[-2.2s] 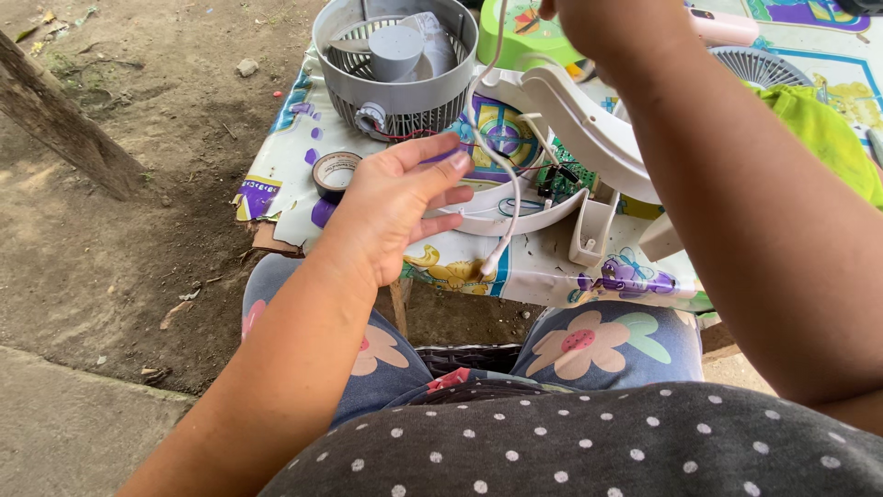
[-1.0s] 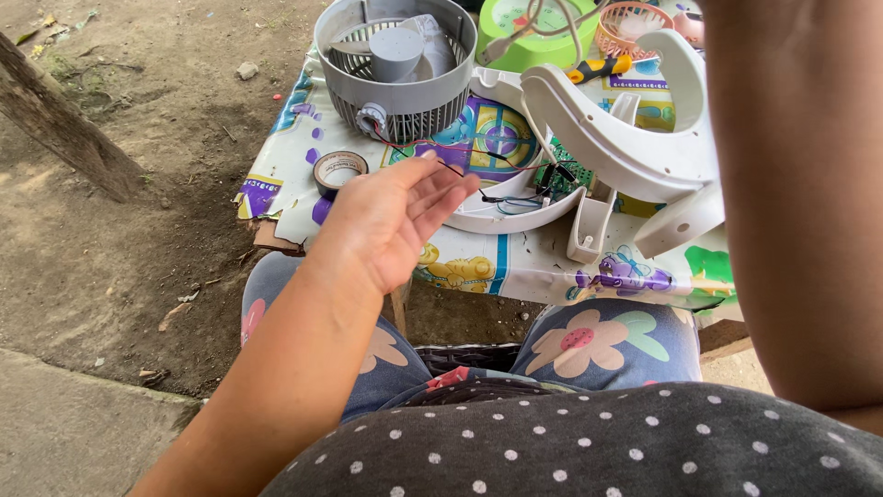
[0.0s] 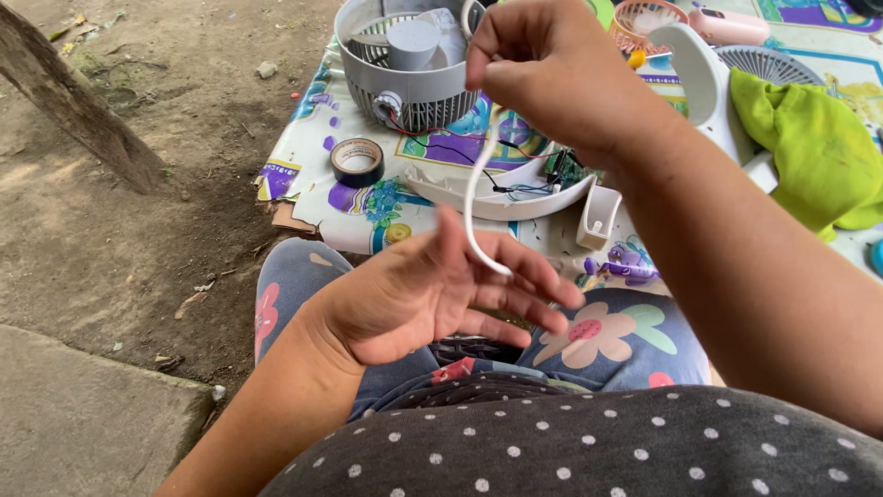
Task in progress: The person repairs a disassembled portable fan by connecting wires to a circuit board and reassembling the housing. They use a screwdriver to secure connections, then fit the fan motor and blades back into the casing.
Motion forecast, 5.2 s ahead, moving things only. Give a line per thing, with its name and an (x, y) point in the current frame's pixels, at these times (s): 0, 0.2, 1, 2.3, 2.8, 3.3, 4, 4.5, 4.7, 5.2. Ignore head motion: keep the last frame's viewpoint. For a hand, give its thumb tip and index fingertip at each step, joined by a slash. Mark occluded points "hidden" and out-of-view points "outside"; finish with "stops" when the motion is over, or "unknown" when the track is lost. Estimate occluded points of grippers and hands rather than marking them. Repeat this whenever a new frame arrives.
white USB cable: (481, 159) (467, 186) (424, 193) (447, 343) (484, 306) (505, 294) stops
white curved housing half with base plate: (704, 104) (704, 104) (704, 104) (704, 104) (704, 104) (704, 104) (672, 84) (664, 63) (664, 59) (665, 55)
white housing half with green circuit board: (559, 179) (559, 179) (559, 179) (559, 179) (559, 179) (559, 179) (582, 147) stops
left hand: (435, 212)/(549, 289) (495, 316)/(540, 344) (390, 85)/(412, 66) (437, 389)/(453, 381) (464, 357)/(458, 322) (493, 227)/(486, 222) (559, 203)/(550, 177) (563, 201)/(546, 183) (573, 198)/(556, 179) (578, 197)/(552, 181)
right hand: (474, 86)/(459, 90) (448, 221)/(448, 227) (499, 327)/(472, 327) (512, 246)/(497, 215) (509, 267)/(501, 257) (540, 272)/(532, 263) (674, 124)/(676, 102) (643, 143)/(650, 92) (641, 148)/(647, 95) (633, 159)/(637, 93)

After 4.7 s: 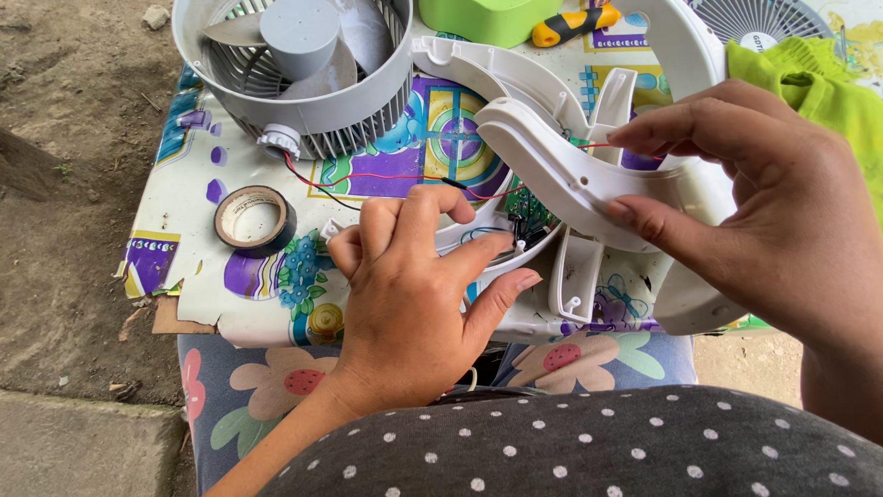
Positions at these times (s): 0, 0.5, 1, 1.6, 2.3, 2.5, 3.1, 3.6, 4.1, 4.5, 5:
white curved housing half with base plate: (642, 193) (642, 205) (687, 118) (688, 129) (700, 128) (701, 128) (706, 132) (702, 129) (686, 120) (678, 110) (673, 116)
white housing half with green circuit board: (530, 210) (532, 208) (548, 186) (547, 185) (550, 186) (550, 186) (549, 188) (549, 186) (555, 185) (555, 185) (567, 198)
left hand: (528, 288)/(505, 250) (533, 287)/(501, 251) (539, 295)/(508, 265) (544, 267)/(506, 228) (540, 261)/(512, 231) (538, 265)/(513, 234) (528, 255)/(513, 235) (506, 252)/(497, 228) (500, 236)/(508, 220) (504, 205)/(531, 190) (552, 221)/(554, 236)
right hand: (614, 214)/(619, 139) (604, 227)/(604, 137) (652, 112)/(679, 39) (642, 115)/(674, 34) (670, 115)/(702, 38) (670, 117)/(702, 39) (673, 119)/(708, 32) (666, 111)/(704, 25) (653, 84)/(681, 25) (650, 57)/(657, 60) (636, 65)/(647, 52)

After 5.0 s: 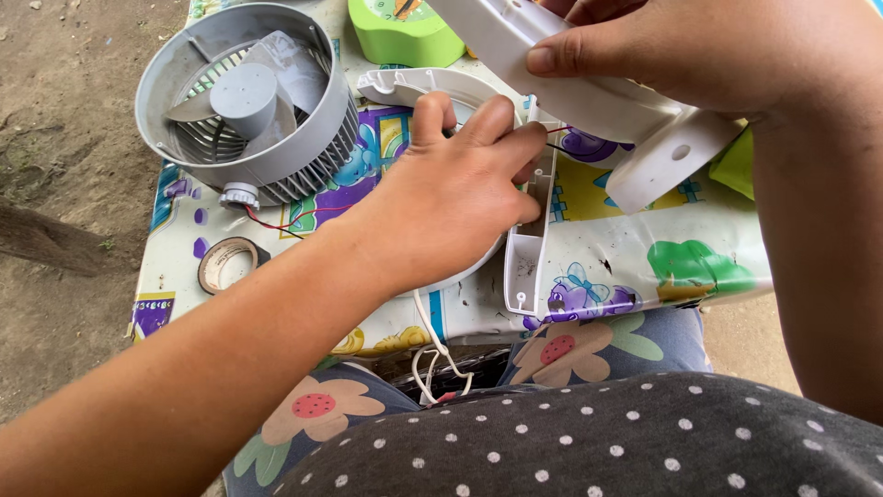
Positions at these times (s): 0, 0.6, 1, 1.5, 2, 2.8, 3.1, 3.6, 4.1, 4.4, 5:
white curved housing half with base plate: (607, 97) (603, 107) (606, 111) (600, 119) (600, 120) (591, 111) (593, 109) (593, 110) (593, 109) (583, 108) (526, 141)
white housing half with green circuit board: (517, 193) (520, 194) (519, 197) (517, 201) (514, 203) (496, 204) (494, 204) (497, 200) (500, 199) (500, 200) (507, 210)
left hand: (503, 217)/(512, 231) (500, 218)/(505, 222) (498, 208)/(521, 224) (498, 216)/(523, 233) (477, 211)/(524, 234) (475, 212)/(509, 238) (471, 208)/(508, 239) (471, 202)/(524, 235) (480, 215)/(516, 237) (475, 220)/(502, 240) (493, 232)/(520, 241)
right hand: (546, 61)/(563, 45) (543, 69)/(555, 33) (540, 77)/(551, 22) (535, 91)/(532, 19) (531, 94)/(528, 17) (534, 72)/(534, 16) (531, 69)/(532, 16) (532, 71)/(531, 14) (531, 77)/(526, 9) (526, 81)/(522, 16) (516, 114)/(513, 40)

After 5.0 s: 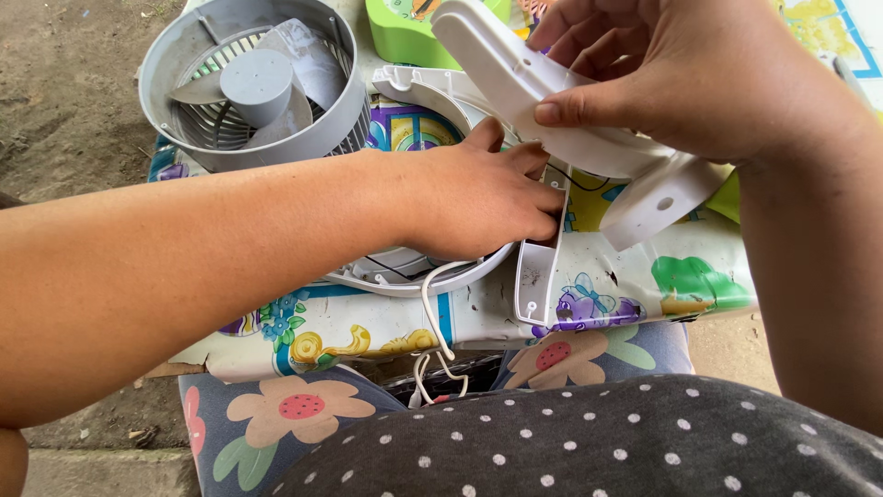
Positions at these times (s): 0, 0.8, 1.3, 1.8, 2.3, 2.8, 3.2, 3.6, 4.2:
white curved housing half with base plate: (600, 141) (530, 191) (530, 191) (530, 191) (530, 191) (530, 191) (530, 191) (530, 191) (553, 124)
white housing half with green circuit board: (521, 214) (498, 221) (498, 221) (491, 223) (481, 207) (489, 225) (505, 217) (493, 213) (511, 208)
lime green cloth: (727, 197) (727, 197) (784, 97) (563, 189) (568, 271) (563, 313) (560, 342) (823, 171) (740, 220)
left hand: (506, 234)/(532, 245) (213, 199)/(259, 192) (366, 304)/(304, 232) (396, 326)/(358, 242) (411, 311)/(391, 272) (416, 318)/(427, 275) (548, 342)/(514, 307) (550, 342)/(511, 318) (548, 338)/(454, 211)
right hand: (548, 118)/(551, 45) (699, 38)/outside (638, 87)/(659, 4) (548, 93)/(529, 37) (553, 299)/(531, 254) unknown

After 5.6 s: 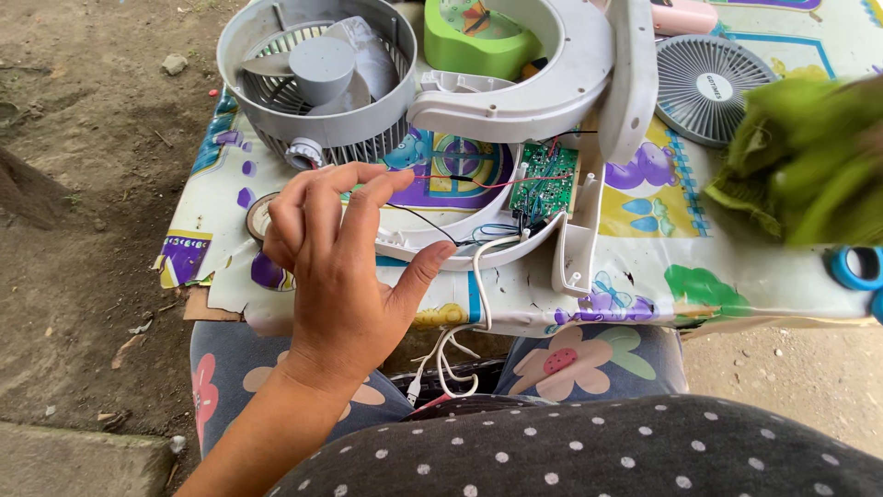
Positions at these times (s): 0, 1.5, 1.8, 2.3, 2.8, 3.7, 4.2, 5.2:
lime green cloth: (807, 159) (817, 70) stops
red-handled screwdriver: hidden (763, 121) (819, 146) (749, 178) stops
left hand: (454, 252)/(401, 185) (438, 222)/(415, 195) (432, 215)/(413, 192) (431, 212)/(411, 195) stops
right hand: (800, 121)/(834, 102) outside/(806, 127) (840, 133)/(812, 185) (852, 148)/(778, 219) (796, 149)/(739, 216) (795, 143)/(745, 209) (778, 147)/(731, 207) (780, 149)/(736, 207)

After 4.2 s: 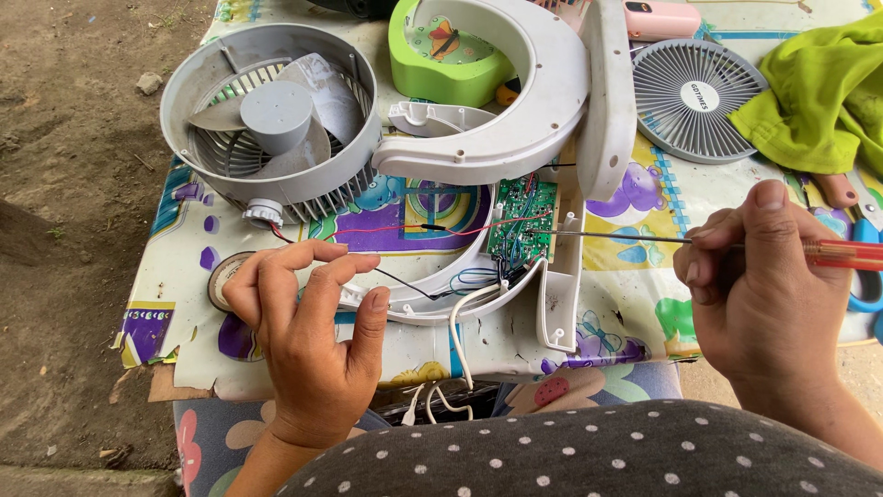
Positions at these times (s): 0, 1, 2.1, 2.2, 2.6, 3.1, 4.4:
red-handled screwdriver: (738, 246) (743, 243) (743, 244) (742, 243) (736, 241) (734, 242) (782, 247)
left hand: (387, 288)/(369, 265) (387, 287)/(368, 267) (387, 287)/(368, 267) (388, 286)/(368, 267) (386, 288)/(369, 266) (388, 289)/(370, 265) (489, 293)/(461, 235)
right hand: (778, 187)/(730, 251) (781, 188)/(735, 250) (792, 184)/(749, 241) (788, 182)/(746, 243) (775, 181)/(730, 245) (776, 181)/(730, 245) (825, 211)/(737, 250)

